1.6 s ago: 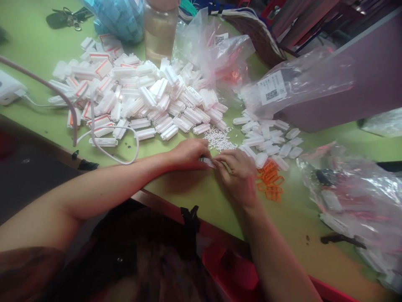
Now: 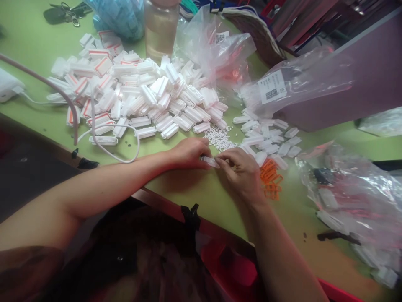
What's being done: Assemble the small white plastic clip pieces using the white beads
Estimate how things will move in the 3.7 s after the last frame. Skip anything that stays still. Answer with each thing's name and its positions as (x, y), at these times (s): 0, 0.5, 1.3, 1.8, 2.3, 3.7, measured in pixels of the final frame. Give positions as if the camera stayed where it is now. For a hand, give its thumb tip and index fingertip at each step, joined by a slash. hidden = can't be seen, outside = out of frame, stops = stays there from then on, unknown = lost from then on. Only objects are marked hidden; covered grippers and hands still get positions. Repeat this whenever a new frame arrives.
right hand: (216, 158)/(216, 161) (212, 163)/(209, 163) (218, 147)/(217, 150) (213, 157)/(213, 160) (213, 167)/(208, 162) (214, 158)/(211, 160)

